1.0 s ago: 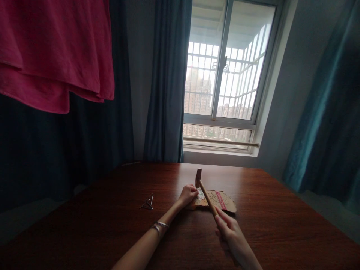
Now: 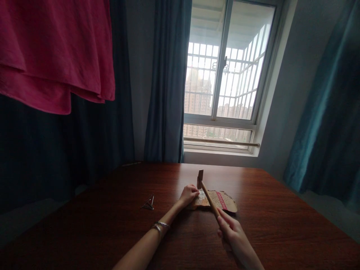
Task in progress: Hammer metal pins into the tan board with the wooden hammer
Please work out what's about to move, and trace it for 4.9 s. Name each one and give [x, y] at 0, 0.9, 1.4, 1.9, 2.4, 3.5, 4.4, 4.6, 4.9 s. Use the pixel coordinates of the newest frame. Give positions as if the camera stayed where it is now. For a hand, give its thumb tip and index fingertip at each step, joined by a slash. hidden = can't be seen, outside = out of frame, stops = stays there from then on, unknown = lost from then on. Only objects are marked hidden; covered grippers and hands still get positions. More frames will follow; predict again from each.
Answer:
wooden-handled hammer: [211, 203] [250, 207] [253, 210] stops
left hand: [199, 192]/[199, 195] [198, 194]/[200, 195] [198, 195]/[199, 195] [199, 195]/[200, 194] [199, 195]/[200, 195] [176, 181]/[173, 180] [154, 197]/[156, 191] [161, 189]/[159, 186] [184, 182]/[184, 183]
right hand: [219, 215]/[216, 206] [255, 223]/[257, 216] [262, 228]/[259, 222] [262, 231]/[260, 225] [237, 204]/[234, 198] [210, 196]/[206, 193] [210, 195]/[206, 193] [211, 194]/[207, 188] [212, 191]/[207, 187]

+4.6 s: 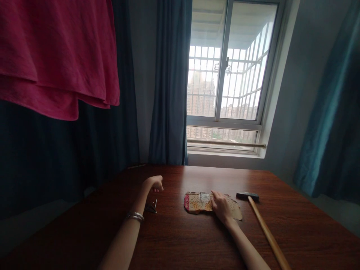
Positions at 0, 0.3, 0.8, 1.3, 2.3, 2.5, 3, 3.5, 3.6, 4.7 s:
metal pin: hidden [186, 186] [205, 187] [209, 190] [205, 190] [205, 192] [204, 194] stops
left hand: [164, 192]/[161, 190] [186, 186]/[186, 186] [204, 188]/[205, 189] [209, 192]/[209, 192] [198, 193]/[200, 182] [197, 194]/[200, 184] [197, 194]/[200, 187] [203, 195]/[204, 192] [204, 195]/[204, 192] [205, 195]/[204, 195]
right hand: [215, 198]/[211, 192] [215, 195]/[211, 190] [209, 196]/[205, 194] [209, 193]/[207, 192] [205, 191]/[203, 190] [205, 192]/[203, 193] [206, 196]/[203, 194] [205, 196]/[203, 197] [205, 196]/[203, 197] [245, 199]/[248, 195]

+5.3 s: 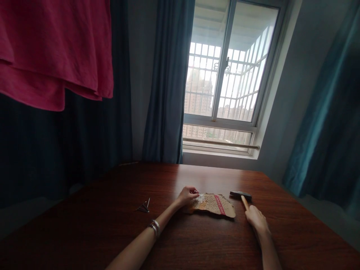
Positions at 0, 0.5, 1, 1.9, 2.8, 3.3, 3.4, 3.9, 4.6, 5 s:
wooden-handled hammer: [251, 215] [241, 201] [216, 208] [217, 206] [214, 210] stops
right hand: [249, 211]/[247, 213] [234, 192]/[235, 194] [213, 201]/[212, 206] [217, 207]/[212, 197] [211, 205]/[210, 207] [212, 205]/[209, 202] [211, 205]/[208, 201] [210, 205]/[206, 200] [209, 206]/[206, 202] [210, 205]/[206, 204]

